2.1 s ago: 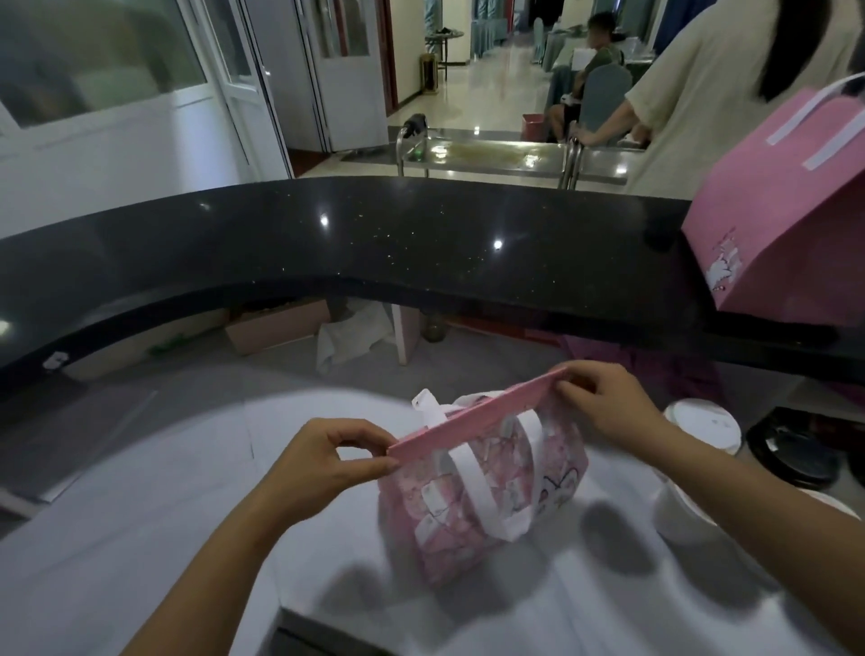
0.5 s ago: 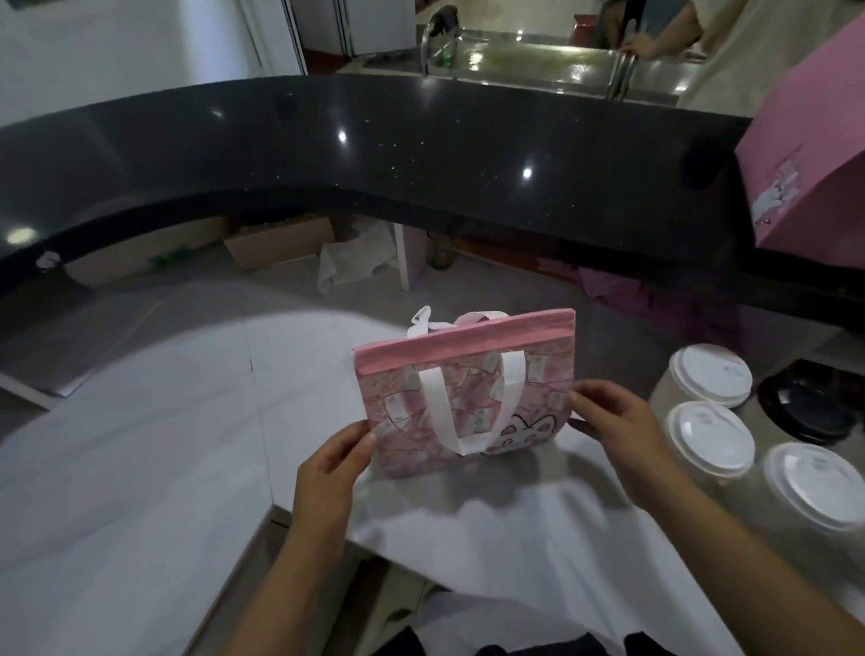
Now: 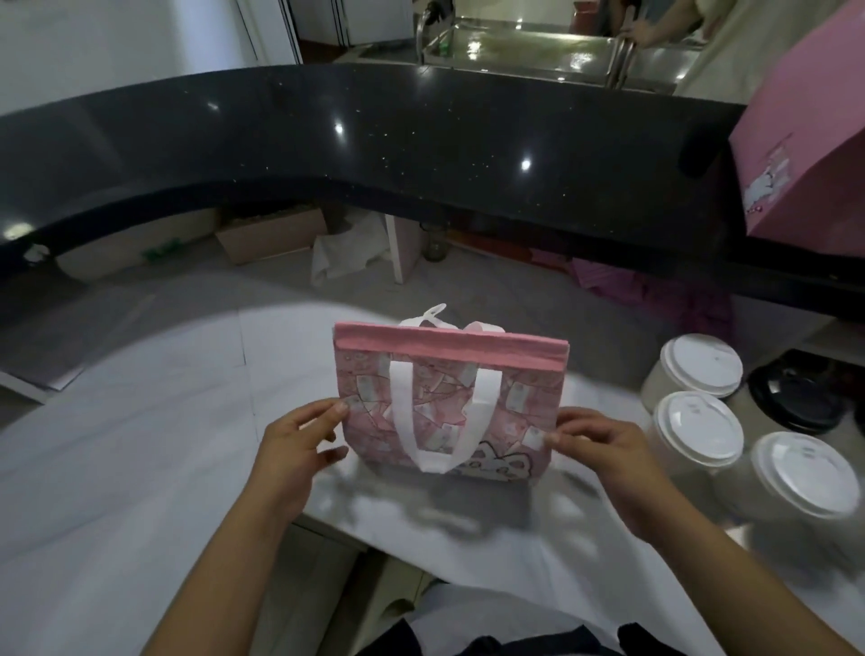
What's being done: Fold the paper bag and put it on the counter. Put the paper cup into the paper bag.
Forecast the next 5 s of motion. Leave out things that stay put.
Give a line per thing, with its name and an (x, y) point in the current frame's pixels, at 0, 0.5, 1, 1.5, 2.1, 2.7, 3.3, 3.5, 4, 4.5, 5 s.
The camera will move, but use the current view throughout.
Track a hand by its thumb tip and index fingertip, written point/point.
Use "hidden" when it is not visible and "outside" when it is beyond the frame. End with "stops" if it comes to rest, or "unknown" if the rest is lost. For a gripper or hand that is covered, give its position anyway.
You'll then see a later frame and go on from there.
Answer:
pink cat-print paper bag: (450, 403) (427, 403) (420, 404) (451, 369) (597, 182) (685, 134) (716, 114) (708, 109) stops
left hand: (342, 406)/(349, 403) (311, 391)/(316, 373) (353, 427)/(387, 427) (365, 389)/(407, 391) (494, 161)/(549, 173) (638, 198)/(627, 111) (664, 171)/(680, 81) (663, 175)/(649, 77) (325, 373)/(264, 283) outside unknown
right hand: (546, 439)/(548, 440) (552, 378)/(530, 375) (481, 384)/(456, 389) (523, 389)/(502, 370) (662, 219)/(708, 152) (690, 204)/(797, 120) (703, 194)/(825, 118) (706, 200)/(814, 122) (439, 298)/(450, 232) outside outside

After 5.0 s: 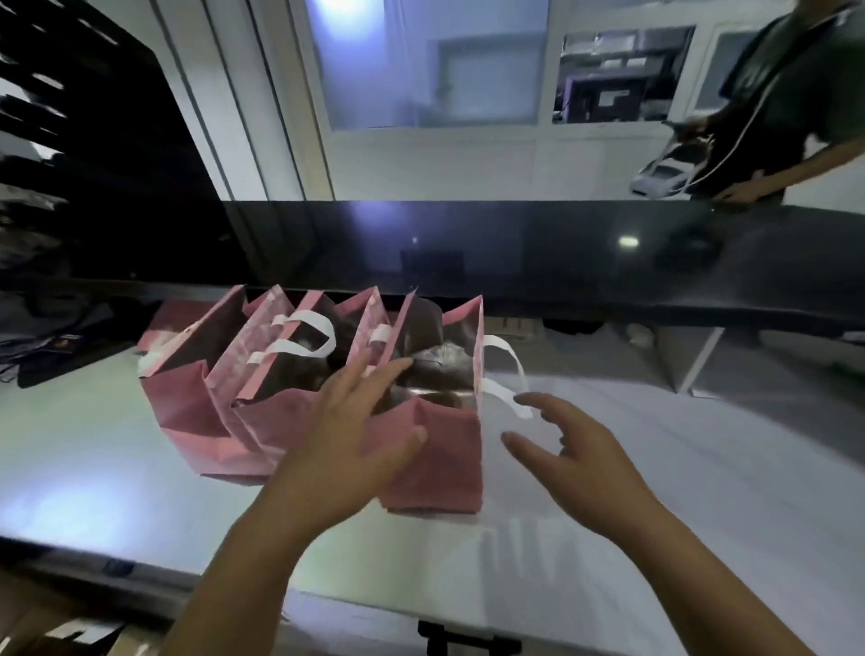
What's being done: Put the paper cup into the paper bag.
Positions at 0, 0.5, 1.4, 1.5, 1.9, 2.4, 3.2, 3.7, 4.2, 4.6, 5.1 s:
pink cat-print paper bag: (432, 413) (440, 414) outside outside hidden hidden hidden hidden outside hidden hidden
left hand: (428, 433)/(417, 355) (392, 359)/(409, 317) outside outside unknown
right hand: (506, 435)/(514, 394) (462, 373)/(471, 382) outside unknown

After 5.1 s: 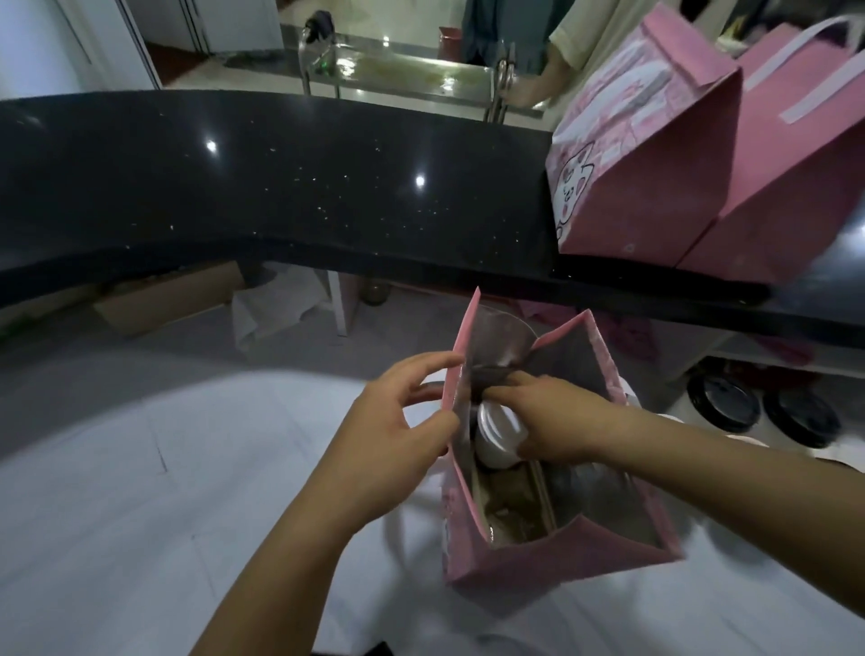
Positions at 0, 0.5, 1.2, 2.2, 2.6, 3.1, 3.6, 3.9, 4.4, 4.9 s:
pink cat-print paper bag: (541, 467) (539, 466) (522, 464) (482, 452) (487, 465) (499, 450) (507, 443) (511, 439) (532, 454) (497, 439)
paper cup with white lid: (499, 434) (495, 433) (527, 432) stops
paper cup with white lid: (663, 454) (663, 454) (663, 454) (674, 378) (711, 414) (515, 520) (500, 529) (513, 522) (535, 483) (535, 483)
left hand: (456, 403)/(469, 351) (461, 401)/(476, 352) (487, 404)/(507, 355) (562, 517)/(578, 444) (598, 608)/(559, 425) (594, 616)/(540, 423) (600, 586)/(536, 404) (600, 586)/(530, 411) (596, 605)/(547, 426) outside
right hand: (515, 444)/(483, 399) (506, 452)/(482, 410) (694, 361)/(680, 313) (668, 411)/(663, 340) (779, 486)/(688, 348) (552, 534)/(481, 507) (534, 546)/(485, 528) (552, 523)/(510, 521) (583, 493)/(552, 433) outside

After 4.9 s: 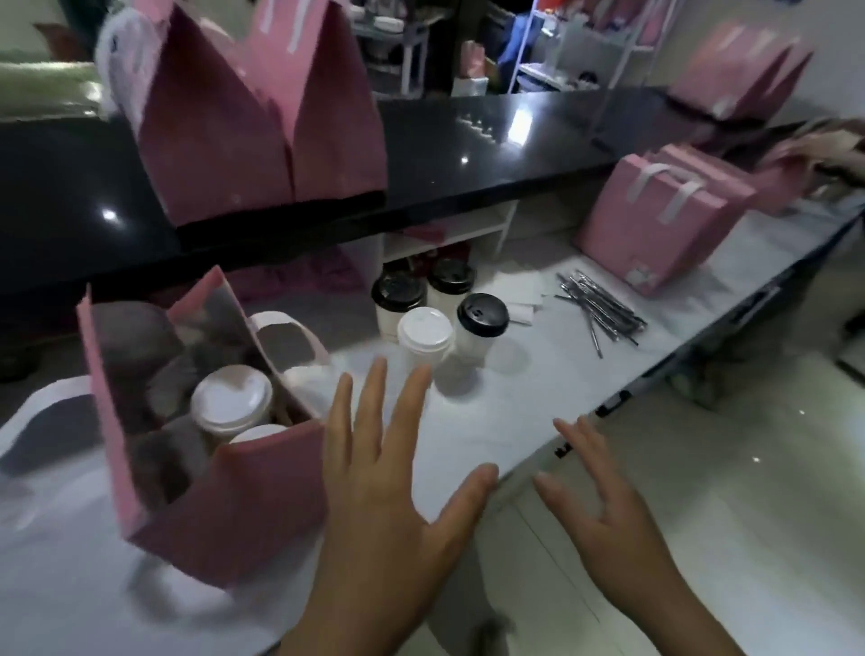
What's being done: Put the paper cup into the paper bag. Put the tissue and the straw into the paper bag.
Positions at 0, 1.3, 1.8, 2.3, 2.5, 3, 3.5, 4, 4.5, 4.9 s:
pair of wrapped black straws: hidden (600, 319) (614, 312) (662, 274) (658, 278) (637, 288) (640, 265) (632, 265) (647, 268) (657, 257)
white tissues: (514, 311) (514, 311) (514, 311) (514, 311) (514, 311) (514, 311) (514, 311) (514, 311) (514, 311) (522, 293)
left hand: (489, 471)/(420, 354) (605, 298)/(584, 283) (603, 296)/(582, 278) (651, 267)/(638, 258) (648, 270)/(634, 261) (603, 328)/(590, 314) (578, 341)/(578, 346) (634, 296)/(631, 284) (593, 291)/(578, 281) (540, 282)/(529, 285)
right hand: (530, 482)/(543, 415) (716, 315)/(706, 297) (680, 283)/(659, 273) (664, 273)/(656, 265) (656, 278)/(658, 273) (635, 292)/(637, 287) (637, 267)/(637, 262) (637, 262)/(630, 262) (647, 268)/(642, 269) (660, 255)/(650, 258)

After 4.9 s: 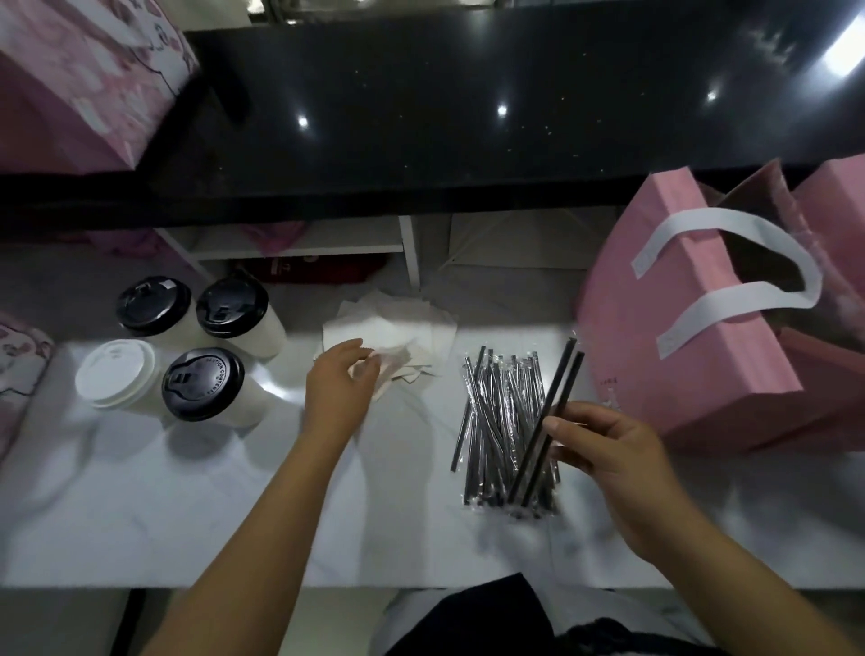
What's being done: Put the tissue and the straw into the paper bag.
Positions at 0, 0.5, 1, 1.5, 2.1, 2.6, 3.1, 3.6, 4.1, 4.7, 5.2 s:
pair of wrapped black straws: (547, 423) (539, 434) (565, 448) (623, 476) (611, 466) (526, 585) outside outside outside outside outside
white tissues: (381, 357) (417, 397) (524, 452) (583, 474) (563, 472) (485, 581) outside outside outside outside outside
left hand: (374, 358)/(370, 355) (411, 385)/(426, 389) (385, 389)/(380, 379) (387, 360)/(352, 322) (558, 476)/(577, 448) (519, 599)/(504, 547) outside outside outside outside outside
right hand: (547, 424)/(540, 416) (533, 448)/(539, 442) (559, 450)/(561, 433) (616, 480)/(620, 424) (610, 467)/(611, 421) (522, 569)/(526, 513) outside outside outside outside outside

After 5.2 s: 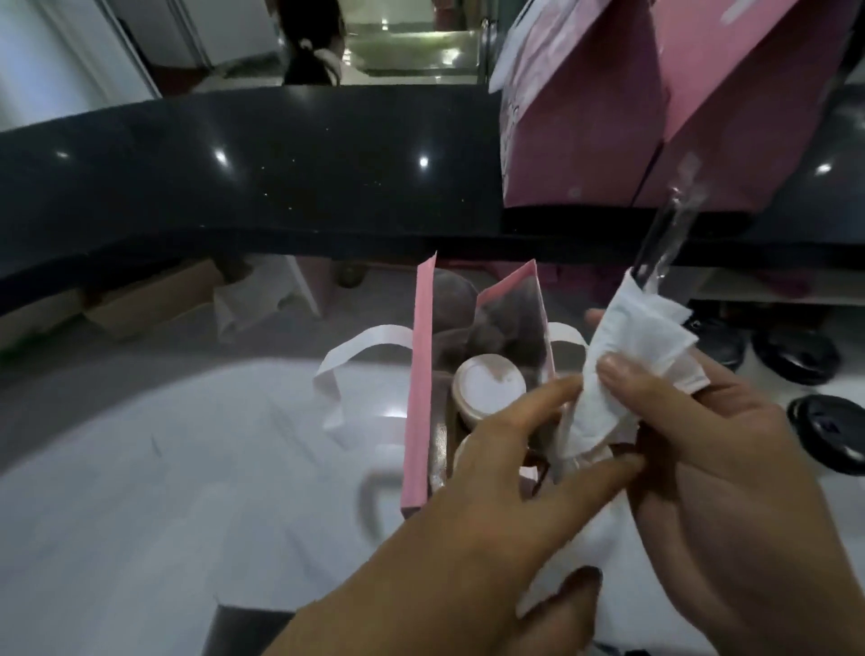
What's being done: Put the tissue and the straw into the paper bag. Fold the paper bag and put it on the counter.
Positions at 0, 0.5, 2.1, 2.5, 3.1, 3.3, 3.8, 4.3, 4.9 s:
pink cat-print paper bag: (480, 379) (461, 423) (447, 413) (454, 422) (457, 404) (459, 395) (455, 437) (460, 458) (451, 478)
pair of wrapped black straws: (642, 291) (483, 364) hidden hidden hidden hidden hidden hidden hidden
white tissues: (629, 365) (484, 347) hidden hidden hidden hidden hidden hidden hidden
left hand: (614, 548)/(695, 456) (371, 422)/(394, 358) (431, 585)/(359, 439) (400, 537)/(352, 446) (354, 389)/(364, 373) (355, 369)/(358, 356) (347, 377)/(319, 357) (340, 418)/(358, 413) (322, 450)/(318, 402)
right hand: (610, 372)/(585, 349) (481, 327)/(454, 303) (558, 345)/(509, 380) (563, 455)/(517, 367) (525, 328)/(511, 324) (521, 311)/(516, 299) (507, 331)/(512, 298) (521, 346)/(509, 338) (541, 389)/(514, 341)

